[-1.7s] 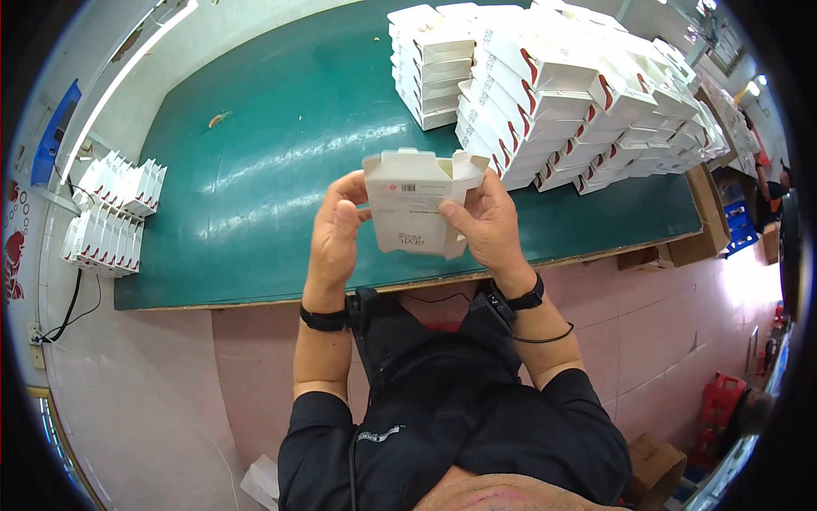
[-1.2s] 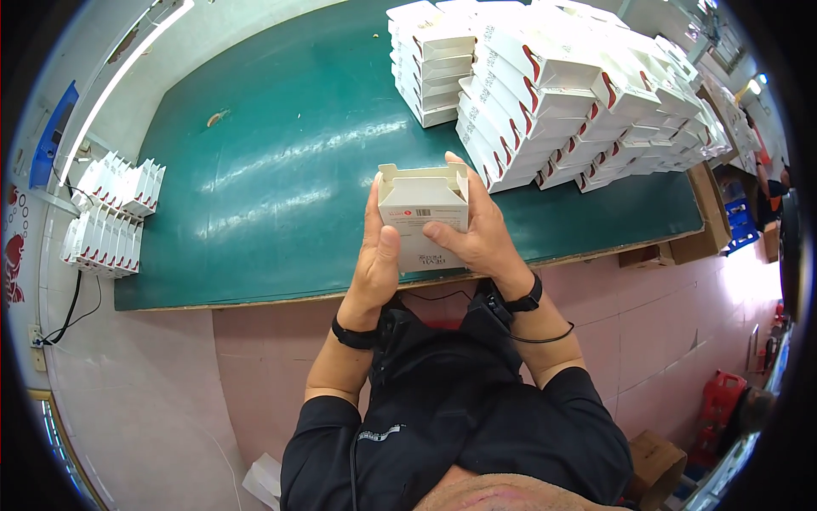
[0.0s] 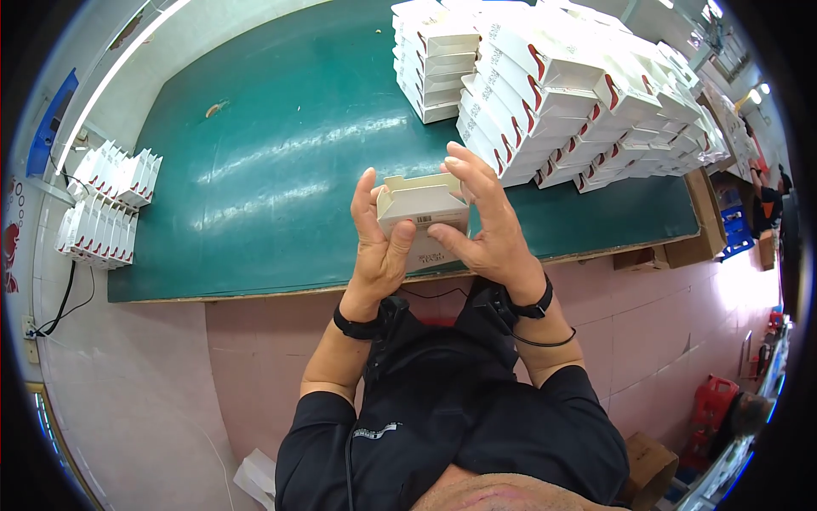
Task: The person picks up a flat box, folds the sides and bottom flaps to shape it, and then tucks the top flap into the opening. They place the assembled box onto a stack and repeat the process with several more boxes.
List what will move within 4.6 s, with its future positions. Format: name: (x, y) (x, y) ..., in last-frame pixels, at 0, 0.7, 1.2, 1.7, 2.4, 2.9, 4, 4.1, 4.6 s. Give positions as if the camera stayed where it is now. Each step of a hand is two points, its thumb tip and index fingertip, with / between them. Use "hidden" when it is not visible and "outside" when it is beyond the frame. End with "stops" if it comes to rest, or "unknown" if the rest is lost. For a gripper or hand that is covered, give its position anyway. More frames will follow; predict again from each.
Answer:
left hand: (410, 224)/(367, 170) (401, 234)/(374, 172) (397, 214)/(369, 195) (410, 239)/(379, 205) (403, 249)/(371, 208) (403, 244)/(398, 206) (403, 259)/(423, 237) (406, 258)/(426, 235) (421, 252)/(425, 221)
right hand: (430, 233)/(448, 162) (434, 227)/(456, 186) (439, 219)/(464, 190) (457, 207)/(467, 194) (460, 215)/(463, 194) (458, 218)/(465, 179) (447, 248)/(440, 210) (446, 245)/(440, 211) (454, 239)/(450, 211)

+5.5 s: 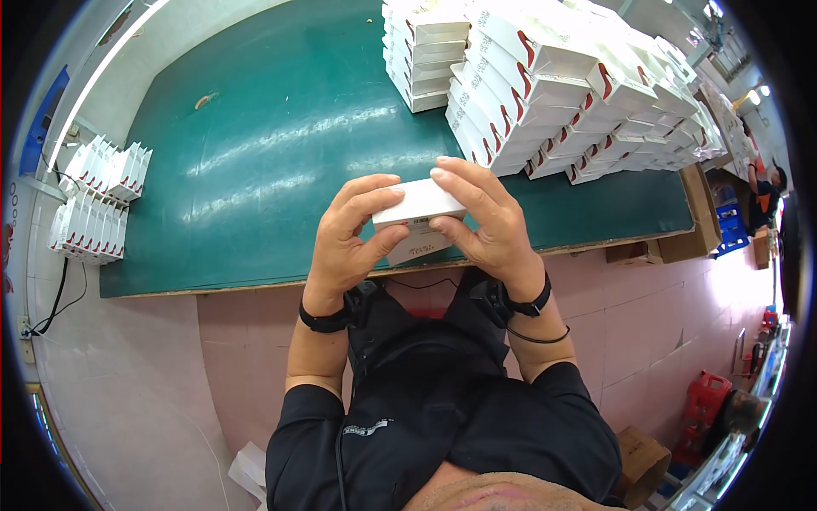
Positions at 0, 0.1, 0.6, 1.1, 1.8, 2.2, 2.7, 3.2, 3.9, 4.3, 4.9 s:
white cardboard box with red shoe print: (417, 217) (418, 218) (419, 220) (421, 219) (424, 189) (388, 170) (414, 145) (363, 6) outside outside outside
left hand: (408, 232)/(400, 193) (408, 234)/(401, 196) (409, 236)/(402, 206) (410, 240)/(389, 181) (392, 223)/(361, 177) (388, 194)/(394, 168) (397, 176)/(394, 155) (339, 27)/(335, 26) outside/(394, 3) (396, 1)/(393, 8) (347, 215)/(340, 197)
right hand: (430, 223)/(435, 178) (432, 224)/(434, 185) (435, 225)/(437, 198) (434, 228)/(444, 178) (455, 215)/(472, 167) (433, 220)/(468, 183) (429, 223)/(452, 180) (454, 237)/(459, 214) stops

